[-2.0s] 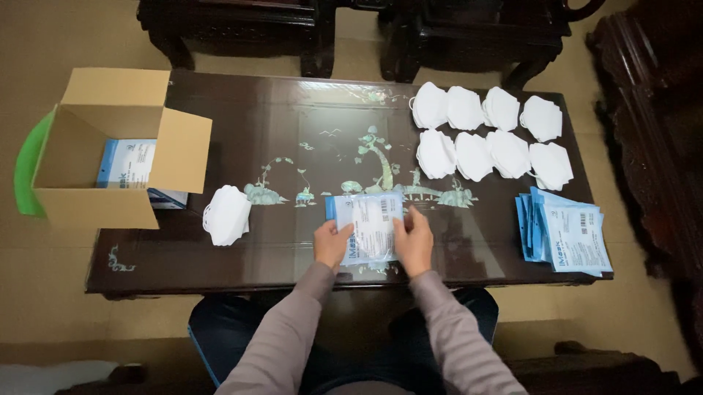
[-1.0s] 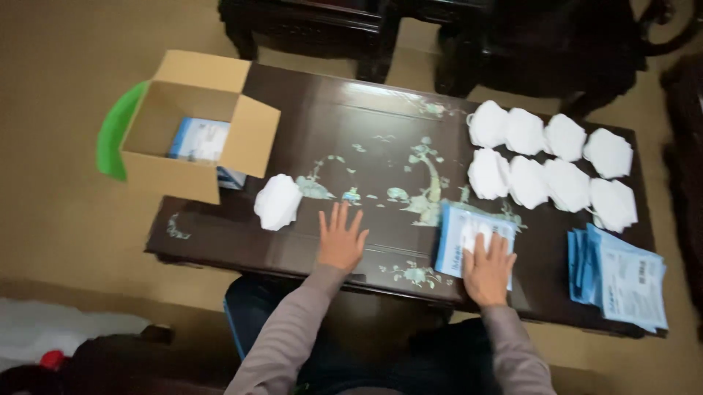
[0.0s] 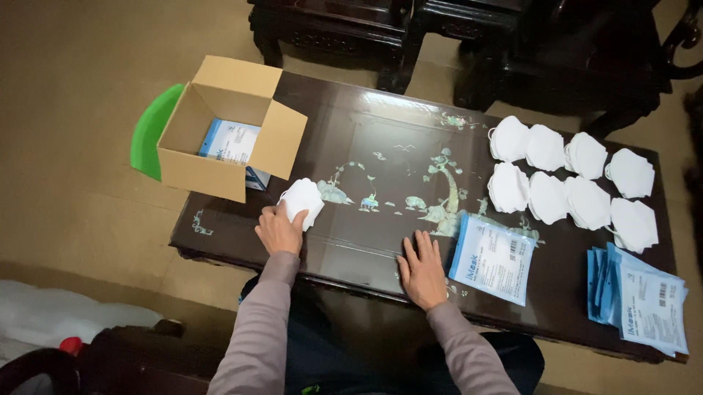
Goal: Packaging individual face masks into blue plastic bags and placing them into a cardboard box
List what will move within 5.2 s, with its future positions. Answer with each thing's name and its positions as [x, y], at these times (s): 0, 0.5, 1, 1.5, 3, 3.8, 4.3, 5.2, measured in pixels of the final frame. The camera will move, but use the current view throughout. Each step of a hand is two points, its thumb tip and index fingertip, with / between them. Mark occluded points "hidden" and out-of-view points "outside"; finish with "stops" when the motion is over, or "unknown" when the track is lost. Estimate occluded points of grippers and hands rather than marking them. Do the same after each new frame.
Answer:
blue plastic mask bag: [492, 258] [492, 258] [492, 258] [492, 258] [467, 252] [460, 253] [450, 252] [434, 254]
white folded face mask: [301, 204] [303, 200] [396, 236] [400, 229] [424, 254] [432, 252] hidden hidden
left hand: [307, 213]/[284, 202] [318, 213]/[313, 214] [389, 230]/[381, 226] [392, 248]/[390, 242] [430, 251]/[428, 252] [436, 244]/[437, 255] [437, 248]/[435, 248] [416, 252]/[404, 243]
right hand: [398, 258]/[405, 240] [400, 259]/[407, 240] [404, 247]/[402, 245] [405, 245]/[406, 244] [442, 264]/[444, 264] [437, 262]/[441, 266] [435, 266]/[440, 266] [462, 255]/[478, 243]

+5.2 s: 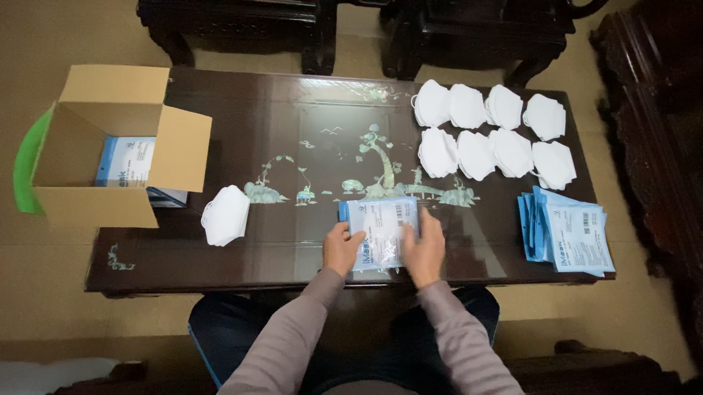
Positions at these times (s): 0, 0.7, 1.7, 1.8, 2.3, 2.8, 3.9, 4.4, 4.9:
blue plastic mask bag: [379, 233] [407, 228] [440, 230] stops
white folded face mask: [225, 215] [225, 215] [225, 215] [225, 215] [218, 223] [335, 218] [330, 231] [334, 234] [335, 235]
left hand: [362, 234]/[350, 227] [327, 229]/[316, 209] [244, 223]/[235, 205] [233, 225]/[220, 209] [234, 228]/[219, 222] [331, 211]/[324, 207] [343, 222]/[340, 221] stops
right hand: [404, 228]/[418, 213] [393, 230]/[408, 211] [344, 243]/[351, 221] [344, 243]/[351, 221] [345, 243]/[354, 220] [349, 228]/[348, 227] [351, 232]/[354, 231] [405, 231]/[428, 221] [411, 233]/[420, 237]

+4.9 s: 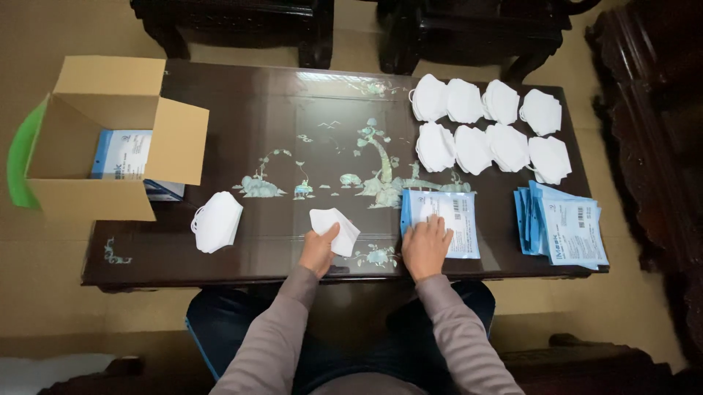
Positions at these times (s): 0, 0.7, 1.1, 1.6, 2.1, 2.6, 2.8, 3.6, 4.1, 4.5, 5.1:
blue plastic mask bag: [439, 224] [408, 226] [398, 229] [370, 231] [371, 230] [370, 230] [367, 230] [445, 228] stops
white folded face mask: [334, 230] [372, 237] [373, 230] hidden hidden hidden hidden hidden hidden hidden hidden
left hand: [344, 220]/[339, 220] [379, 237]/[374, 233] [380, 229]/[382, 234] [371, 221]/[371, 225] [362, 223]/[358, 226] [357, 232]/[337, 211] [354, 236]/[355, 217] [323, 226]/[311, 209] [253, 213]/[240, 202] [228, 224]/[203, 222] [235, 223]/[211, 218]
right hand: [410, 228]/[418, 233] [393, 235]/[397, 230] [379, 239]/[383, 241] [383, 238]/[392, 233] [389, 227]/[395, 217] [361, 229]/[368, 210] [360, 231]/[366, 211] [433, 225]/[446, 209] [357, 235]/[368, 216] stops

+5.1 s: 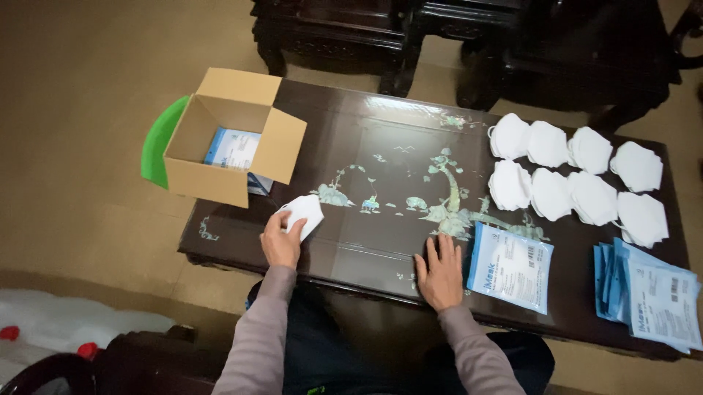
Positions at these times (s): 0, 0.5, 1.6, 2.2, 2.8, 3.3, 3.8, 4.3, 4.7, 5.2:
blue plastic mask bag: [510, 268] [510, 268] [510, 268] [511, 264] [494, 264] [474, 261] [458, 256] [433, 253] stops
white folded face mask: [302, 216] [395, 234] [404, 252] [399, 251] [433, 262] [440, 264] hidden hidden hidden hidden
left hand: [307, 222]/[288, 214] [387, 223]/[380, 220] [399, 248]/[400, 238] [409, 237]/[405, 241] [439, 253]/[437, 255] [447, 263]/[442, 262] [444, 245]/[447, 252] [430, 247]/[427, 245] [425, 243]/[420, 245] [421, 249]/[419, 230]
right hand: [416, 256]/[429, 240] [402, 248]/[401, 249] [419, 243]/[415, 241] [474, 255]/[496, 248] [463, 265]/[465, 266] [457, 263]/[459, 263] [435, 265]/[437, 268] [471, 257]/[491, 252] [452, 252]/[457, 250] [426, 246]/[437, 230]

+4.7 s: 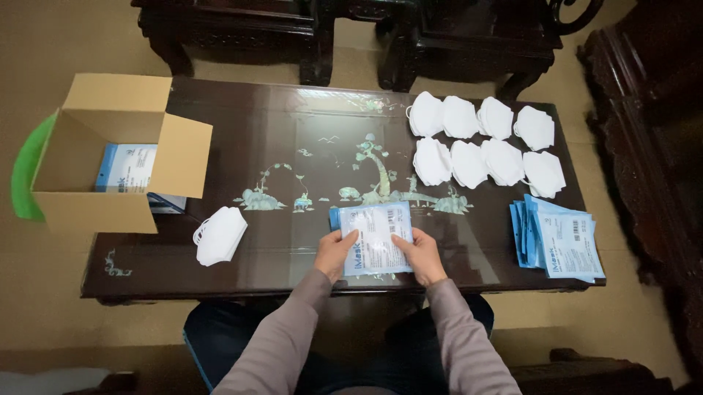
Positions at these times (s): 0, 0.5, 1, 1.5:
blue plastic mask bag: [372, 238] [369, 238] [411, 241] [450, 247]
left hand: [362, 231]/[359, 235] [358, 239]/[354, 220] [320, 234]/[310, 213] [317, 237]/[307, 216]
right hand: [389, 236]/[393, 233] [364, 235]/[373, 216] [405, 237]/[413, 221] [434, 236]/[442, 217]

